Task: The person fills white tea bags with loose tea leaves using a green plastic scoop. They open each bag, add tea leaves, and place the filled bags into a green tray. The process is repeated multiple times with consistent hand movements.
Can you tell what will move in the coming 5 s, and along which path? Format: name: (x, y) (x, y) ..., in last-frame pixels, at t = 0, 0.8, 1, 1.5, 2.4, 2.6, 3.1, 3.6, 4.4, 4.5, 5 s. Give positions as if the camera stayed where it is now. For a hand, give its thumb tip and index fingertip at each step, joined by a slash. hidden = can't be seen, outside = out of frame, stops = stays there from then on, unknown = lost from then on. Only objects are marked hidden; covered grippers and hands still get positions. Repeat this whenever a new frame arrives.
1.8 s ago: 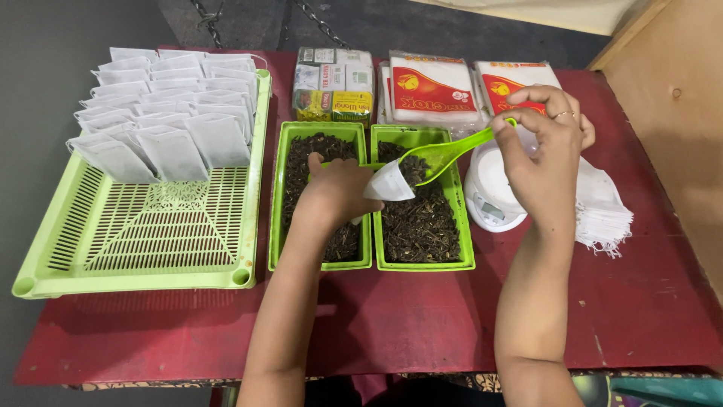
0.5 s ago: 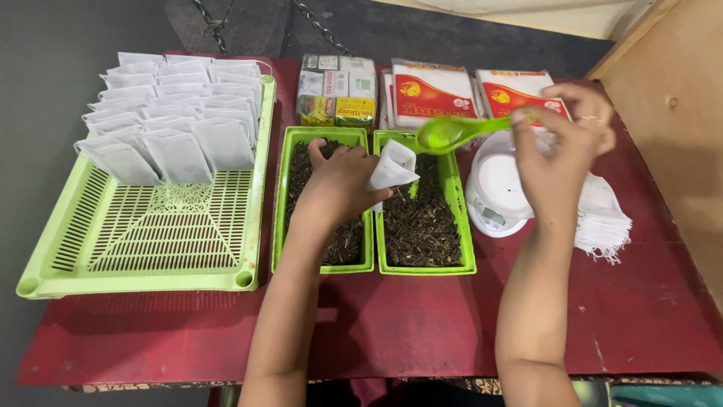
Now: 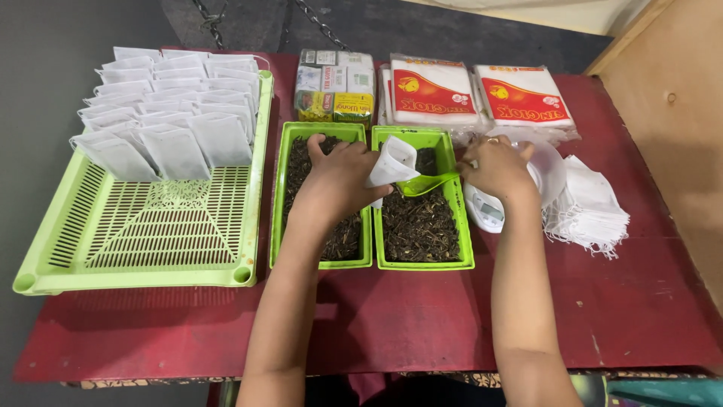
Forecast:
white tea bag: (393, 165) (410, 167) (406, 172) (414, 141) (415, 146) (419, 147) (422, 156) (421, 161) (421, 170) (422, 164) (417, 171)
left hand: (389, 189)/(373, 163) (391, 217)/(378, 163) (394, 212)/(379, 154) (401, 176)/(387, 176) (407, 182)/(391, 173) (398, 185)/(380, 176) (403, 189)/(386, 176) (398, 189)/(396, 167) (405, 185)/(396, 168) (416, 183)/(407, 150) (409, 160)/(408, 150)
right hand: (461, 171)/(463, 166) (434, 161)/(429, 155) (436, 165)/(431, 155) (419, 188)/(418, 159) (416, 184)/(417, 168) (417, 182)/(417, 168) (419, 171)/(416, 152) (411, 181)/(408, 135) (423, 163)/(425, 156) (421, 163)/(428, 156) (426, 165)/(421, 144)

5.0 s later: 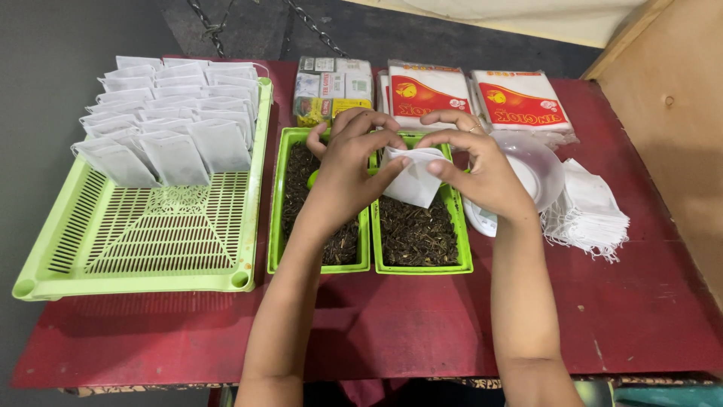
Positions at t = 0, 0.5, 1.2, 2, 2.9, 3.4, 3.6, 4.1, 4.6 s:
white tea bag: (413, 175) (407, 183) (413, 175) (403, 157) (407, 173) (405, 181) (404, 171) (411, 172) (400, 158)
left hand: (405, 164)/(404, 155) (405, 172)/(406, 160) (413, 171)/(414, 146) (386, 141)/(388, 138) (412, 173)/(408, 138) (408, 164)/(407, 159) (424, 187)/(416, 137) (403, 203)/(398, 177) (380, 181)/(370, 160)
right hand: (421, 169)/(417, 148) (419, 175)/(416, 165) (419, 162)/(419, 152) (437, 150)/(436, 142) (422, 160)/(427, 152) (415, 166)/(421, 155) (421, 160)/(426, 153) (438, 162)/(441, 148) (460, 176)/(465, 167)

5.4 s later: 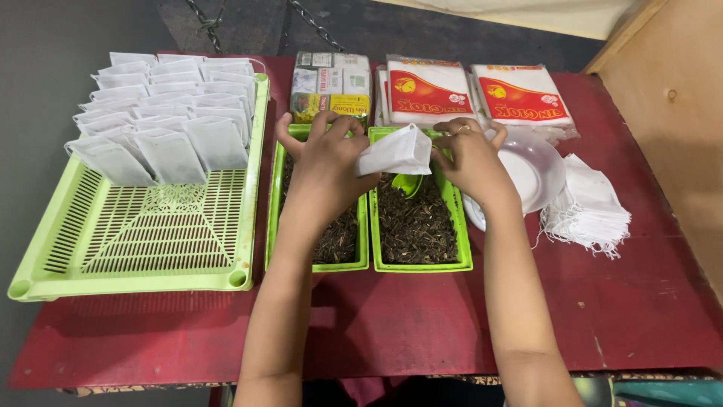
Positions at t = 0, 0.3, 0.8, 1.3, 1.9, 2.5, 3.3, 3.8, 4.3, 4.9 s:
green plastic scoop: (415, 179) (420, 177) (418, 182) (428, 177) (435, 165) (423, 180) (433, 168) (431, 173) (414, 188) (437, 173)
left hand: (374, 172)/(364, 156) (372, 172)/(363, 156) (373, 174)/(364, 156) (373, 175)/(366, 157) (371, 175)/(364, 158) (369, 175)/(362, 157) (367, 176)/(363, 160) (366, 178)/(364, 160) (366, 179)/(363, 161) (366, 186)/(363, 163)
right hand: (434, 155)/(433, 150) (441, 149)/(443, 149) (437, 162)/(436, 163) (448, 150)/(452, 156) (453, 136)/(453, 135) (438, 154)/(441, 151) (443, 150)/(447, 149) (439, 149)/(438, 145) (432, 153)/(433, 151) (465, 138)/(465, 145)

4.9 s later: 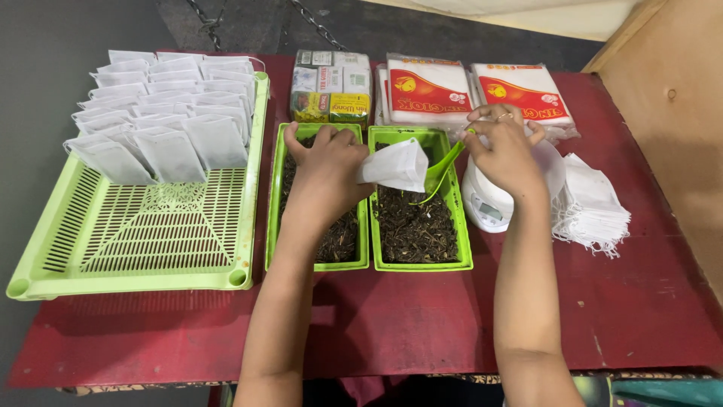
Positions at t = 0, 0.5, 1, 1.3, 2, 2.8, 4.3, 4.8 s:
green plastic scoop: (437, 172) (456, 152) (452, 138) (448, 127) (445, 146) (429, 184) stops
white tea bag: (396, 166) (384, 179) (403, 171) (401, 167) (390, 149) (402, 129) (425, 143) (430, 160)
left hand: (367, 186)/(363, 162) (348, 194)/(349, 193) (391, 207)/(368, 194) (393, 197)/(372, 178) (377, 184)/(361, 166) (397, 168)/(375, 155) (425, 187)/(409, 161) (415, 191)/(400, 173)
right hand: (466, 137)/(465, 145) (507, 112)/(503, 126) (501, 114)/(492, 122) (508, 131)/(494, 118) (478, 125)/(478, 123) (443, 160)/(442, 144) (433, 158)/(436, 148) (421, 172)/(416, 147)

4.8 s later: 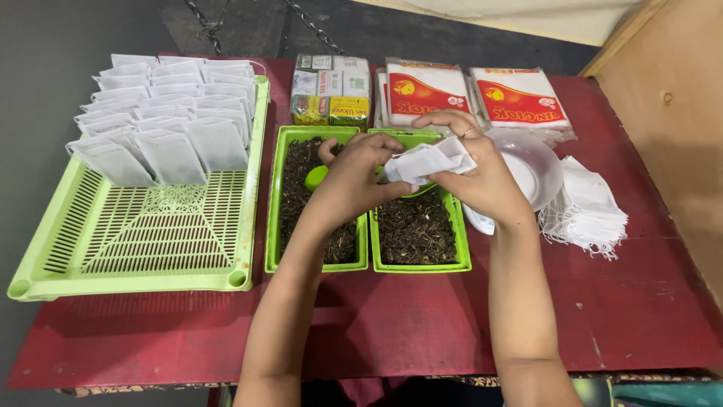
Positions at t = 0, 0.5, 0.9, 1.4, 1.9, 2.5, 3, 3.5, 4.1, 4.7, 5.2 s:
white tea bag: (427, 162) (416, 146) (418, 137) (420, 138) (422, 122) (427, 137) (425, 149) (422, 146) (409, 140) stops
left hand: (412, 193)/(398, 175) (420, 180)/(400, 147) (427, 167)/(409, 153) (415, 153)/(401, 151) (415, 170)/(407, 159) (424, 166)/(405, 152) (406, 158)/(393, 157) (397, 154)/(390, 153) (381, 142)/(377, 145) (376, 142)/(370, 145) (375, 140)/(371, 143)
right hand: (418, 173)/(414, 149) (426, 155)/(427, 151) (422, 161)/(424, 149) (417, 168)/(422, 148) (417, 171)/(421, 154) (420, 167)/(417, 156) (420, 164)/(416, 154) (435, 148)/(443, 159) (439, 145)/(444, 144) (433, 149)/(435, 146) (432, 146)/(435, 143)

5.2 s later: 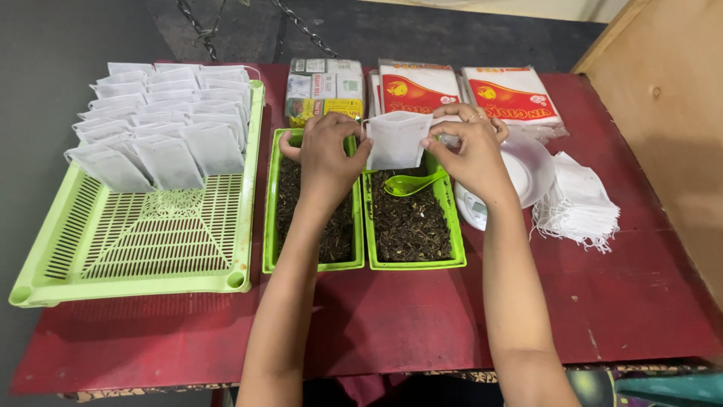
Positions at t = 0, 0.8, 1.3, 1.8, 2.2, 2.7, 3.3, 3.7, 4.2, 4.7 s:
white tea bag: (396, 140) (493, 129) (526, 135) (512, 141) (505, 138) (505, 138) (505, 138) (503, 137) (508, 140) (485, 116)
left hand: (368, 140)/(364, 144) (470, 129)/(466, 127) (504, 130)/(501, 128) (495, 133)/(492, 131) (481, 128)/(479, 124) (464, 128)/(465, 125) (485, 129)/(474, 129) (489, 133)/(485, 128) (493, 138)/(489, 133) (455, 111)/(455, 106)
right hand: (424, 145)/(427, 142) (521, 138)/(525, 136) (548, 146)/(551, 142) (537, 151)/(537, 146) (545, 150)/(544, 143) (570, 155)/(569, 149) (536, 144)/(537, 139) (519, 149)/(528, 134) (525, 153)/(530, 149) (506, 130)/(513, 126)

